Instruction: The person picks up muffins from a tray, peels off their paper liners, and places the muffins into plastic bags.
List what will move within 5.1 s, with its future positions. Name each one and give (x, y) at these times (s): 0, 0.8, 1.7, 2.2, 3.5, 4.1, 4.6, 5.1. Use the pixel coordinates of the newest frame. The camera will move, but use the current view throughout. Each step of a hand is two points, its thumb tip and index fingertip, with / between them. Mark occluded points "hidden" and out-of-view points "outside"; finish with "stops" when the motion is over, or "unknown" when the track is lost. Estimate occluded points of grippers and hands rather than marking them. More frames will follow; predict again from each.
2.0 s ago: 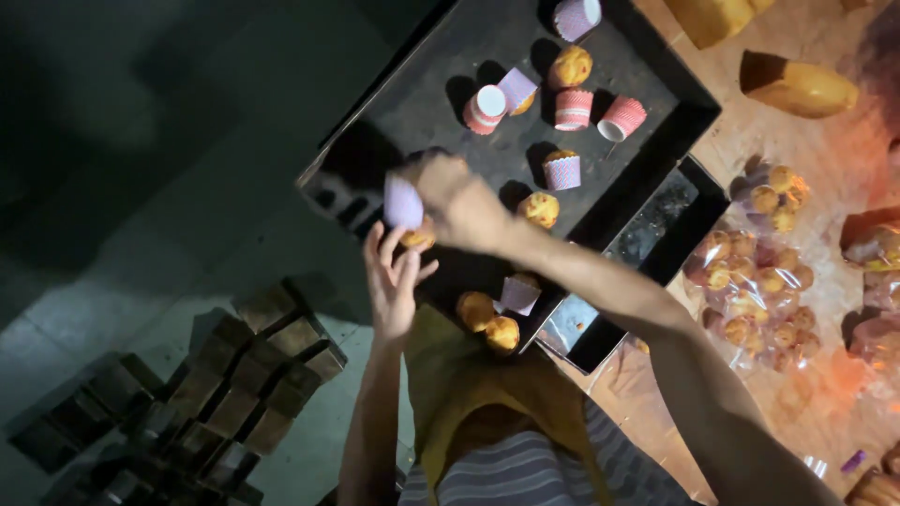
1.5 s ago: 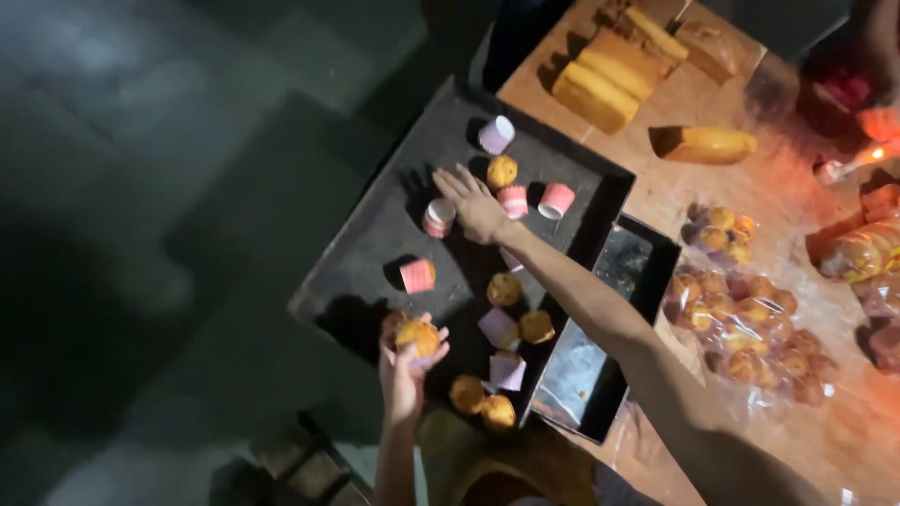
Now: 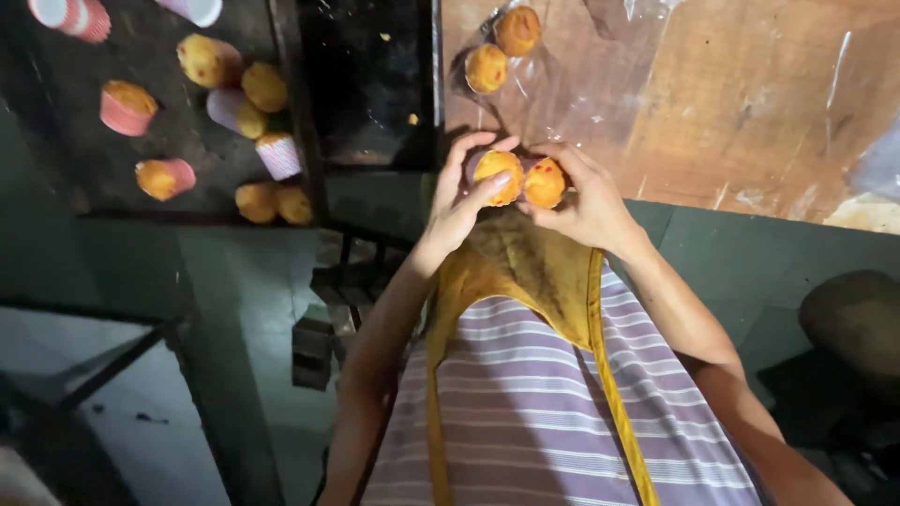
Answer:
muffin in purple liner: (495, 176) hidden (495, 89) (508, 75) hidden hidden hidden hidden
muffin in purple liner: (543, 183) (518, 146) (485, 129) (472, 112) hidden hidden hidden hidden
clear plastic bag: (509, 70) (455, 81) (479, 86) (485, 87) outside hidden hidden outside
clear plastic bag: hidden hidden hidden hidden hidden (813, 141) (775, 122) (552, 71)
left hand: (504, 179)/(493, 139) (496, 151)/(479, 156) (504, 171)/(498, 175) (506, 173)/(501, 172) (535, 178)/(526, 172) (630, 205)/(616, 202) (718, 123)/(707, 137) (483, 97)/(480, 98)
right hand: (523, 210)/(532, 151) (516, 167)/(540, 119) (503, 140)/(505, 131) (509, 101)/(532, 71) outside (809, 140)/(813, 148) (767, 127)/(773, 141) (609, 104)/(623, 106)

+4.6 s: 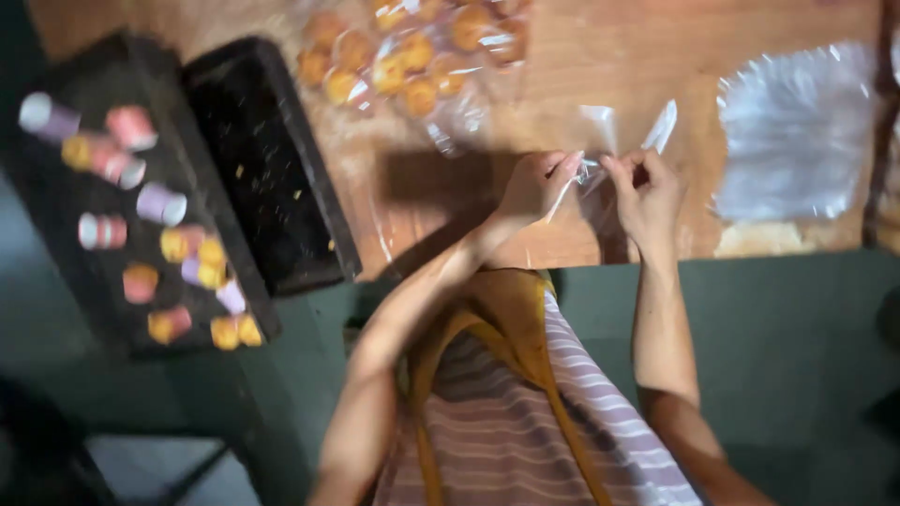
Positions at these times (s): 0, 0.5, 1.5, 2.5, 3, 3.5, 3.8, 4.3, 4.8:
muffin in red striped liner: (101, 231) (101, 231) (101, 231) (95, 262) (76, 342) (89, 352) hidden hidden hidden
muffin in red striped liner: (120, 166) (113, 184) (103, 209) (60, 394) (40, 392) (39, 389) (74, 357) (252, 238) hidden
clear plastic bag: (622, 155) (401, 165) (65, 346) (24, 386) outside outside outside (123, 218) (365, 146)
left hand: (577, 164)/(577, 175) (362, 189)/(362, 190) (139, 341)/(118, 342) (112, 356)/(82, 370) (99, 354)/(61, 356) (105, 349)/(46, 344) (135, 334)/(55, 328) (226, 217)/(208, 197) (392, 176)/(398, 148)
right hand: (611, 162)/(622, 172) (478, 168)/(487, 169) (135, 206)/(106, 175) (130, 264)/(92, 245) (125, 349)/(80, 312) (142, 342)/(64, 324) (171, 322)/(107, 301) (307, 237)/(282, 189) (404, 139)/(394, 90)

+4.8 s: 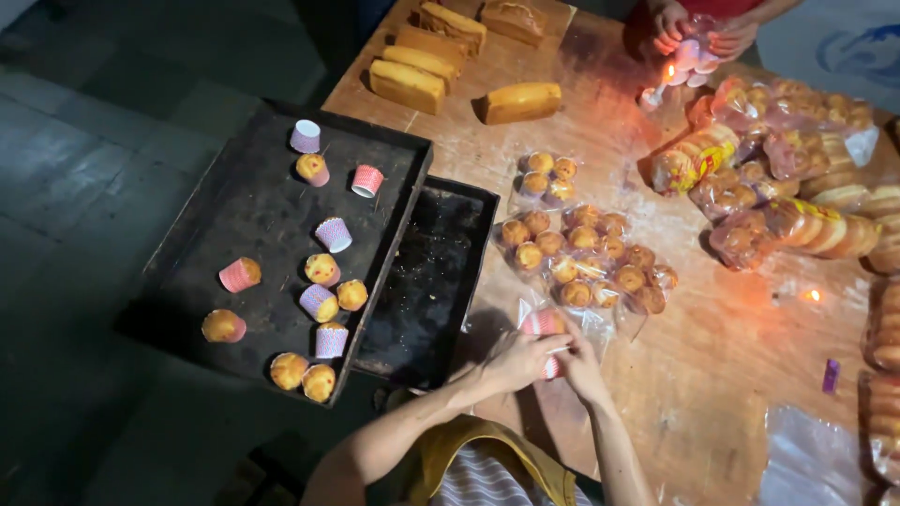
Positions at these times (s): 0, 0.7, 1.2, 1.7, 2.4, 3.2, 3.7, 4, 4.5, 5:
muffin in red patterned liner: (367, 180) (367, 180) (367, 180) (367, 180) (316, 250) (454, 342) (548, 406) (528, 387) (502, 364) (504, 370)
muffin in red patterned liner: (240, 274) (240, 274) (240, 274) (240, 274) (251, 330) (337, 332) (556, 377) (524, 414) (486, 383) (490, 388)
clear plastic bag: (551, 330) (523, 345) (488, 346) (451, 381) (451, 381) (451, 381) (486, 363) (491, 365) (485, 367) (481, 373)
left hand: (551, 358)/(567, 343) (539, 375)/(557, 353) (519, 387)/(519, 345) (269, 315)/(234, 303) (231, 343)/(246, 326) (354, 344)/(325, 311) (487, 421)/(465, 408) (498, 420)/(489, 422) (502, 429)/(497, 432) (505, 438)/(501, 441)
right hand: (548, 341)/(554, 311) (527, 365)/(538, 333) (528, 371)/(520, 356) (442, 290)/(439, 288) (313, 264)/(324, 231) (348, 356)/(343, 303) (545, 391)/(569, 363) (515, 432)/(531, 399) (492, 392)/(506, 376) (519, 401)/(503, 414)

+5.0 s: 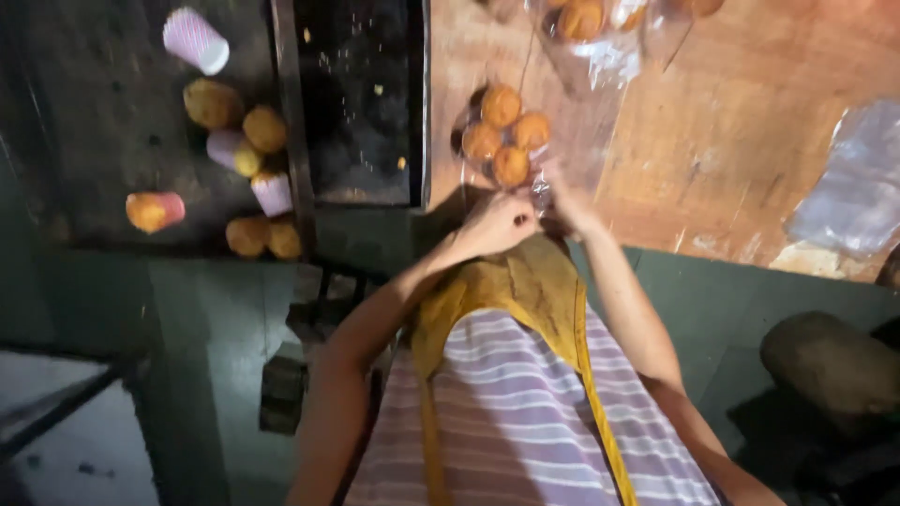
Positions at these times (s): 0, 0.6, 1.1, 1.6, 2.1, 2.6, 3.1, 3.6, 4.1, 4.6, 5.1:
muffin in purple liner: (235, 152) (235, 152) (235, 152) (235, 152) (235, 152) (235, 152) (235, 152) (235, 152) (235, 152) (253, 214) (230, 224)
clear plastic bag: (506, 138) outside outside outside outside outside outside outside outside hidden hidden
clear plastic bag: hidden hidden hidden (841, 243) (854, 298) (737, 254) (647, 157) (439, 206) (142, 311) (110, 317) (122, 311)
left hand: (534, 224)/(531, 226) (513, 214)/(511, 210) (518, 216)/(510, 210) (607, 275)/(606, 269) (774, 327)/(797, 274) (723, 221)/(705, 236) (605, 147)/(593, 150) (384, 227)/(383, 225) (145, 348)/(126, 337) (135, 334)/(109, 331) (156, 326)/(122, 328)
right hand: (554, 167)/(537, 186) outside (796, 21)/(782, 28) (828, 234)/(826, 245) outside (859, 249)/(854, 254) (883, 125)/(873, 132) (484, 177)/(493, 185) (280, 201)/(250, 195) (242, 224)/(252, 207) (236, 280)/(170, 256)

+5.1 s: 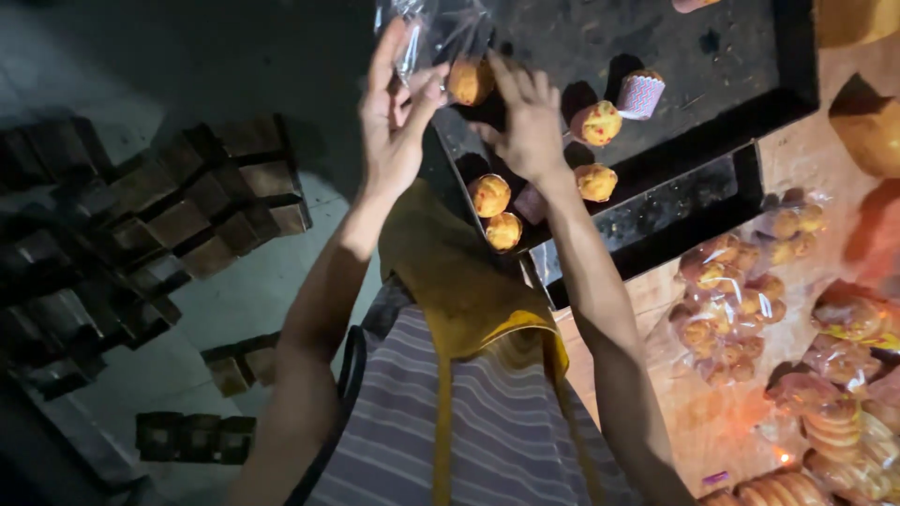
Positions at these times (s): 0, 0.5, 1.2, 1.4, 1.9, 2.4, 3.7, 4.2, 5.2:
muffin in red patterned liner: (470, 80) (474, 111) (458, 102) (485, 129) (509, 145) (656, 247) hidden hidden hidden
muffin in pink liner: (489, 195) (489, 195) (538, 177) (533, 189) (531, 200) hidden hidden hidden hidden
clear plastic bag: (433, 31) (461, 71) (469, 71) (512, 82) (578, 112) outside (753, 356) (725, 348) (669, 311)
left hand: (434, 89)/(392, 26) (493, 124)/(455, 51) (464, 119)/(444, 62) (491, 143)/(476, 84) (518, 159)/(519, 108) (692, 301)/(729, 230) (654, 330)/(682, 325) (641, 346)/(678, 359) (597, 217)/(605, 201)
right hand: (473, 129)/(494, 53) (466, 152)/(484, 81) (543, 200)/(557, 150) (535, 219)/(552, 165) (500, 222)/(579, 156) (643, 274)/(708, 242) (680, 325)/(681, 307) (645, 305)/(678, 299) (742, 220)/(744, 214)

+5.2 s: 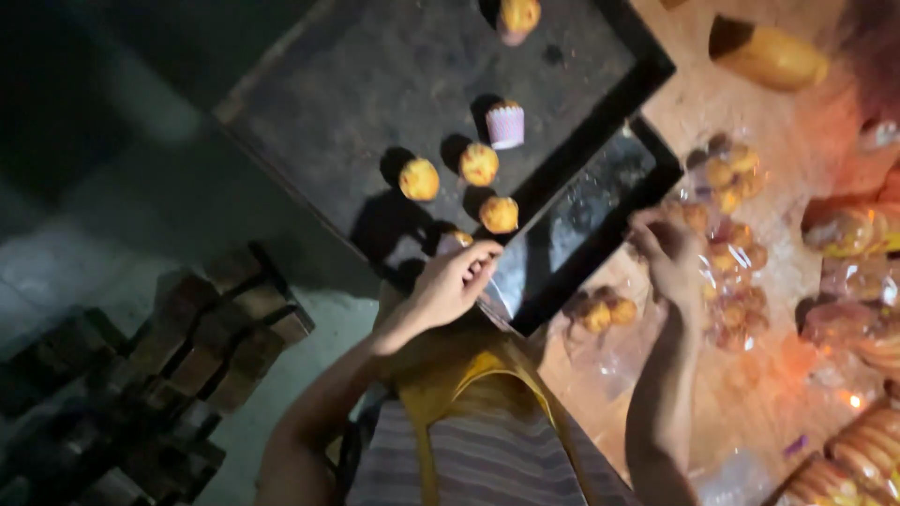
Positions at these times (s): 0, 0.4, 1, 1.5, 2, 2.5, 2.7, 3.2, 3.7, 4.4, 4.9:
muffin in purple liner: (454, 245) (454, 245) (454, 245) (454, 245) (454, 245) (454, 245) (454, 245) (419, 253) (421, 229) hidden hidden
muffin in pink liner: (517, 17) (517, 17) (488, 19) (511, 23) stops
muffin in purple liner: hidden outside outside (397, 25) (391, 193) (373, 195) (346, 205) (348, 202) (379, 198) (588, 343) (600, 396)
left hand: (493, 266)/(496, 250) (442, 243)/(441, 222) (433, 211)/(433, 193) (408, 211)/(406, 190) (362, 184)/(380, 164) (363, 203)/(377, 175) (340, 206)/(353, 176) (341, 204)/(350, 174) (380, 224)/(372, 176) (560, 369)/(569, 309) (584, 372)/(564, 354)
right hand: (638, 227)/(638, 221) outside (479, 6)/outside (402, 53)/outside (461, 203)/(487, 161) (458, 234)/(486, 194) (460, 245)/(483, 184) (408, 257)/(427, 238) (406, 251)/(441, 195) (574, 356)/(612, 334) (593, 408)/(623, 392)

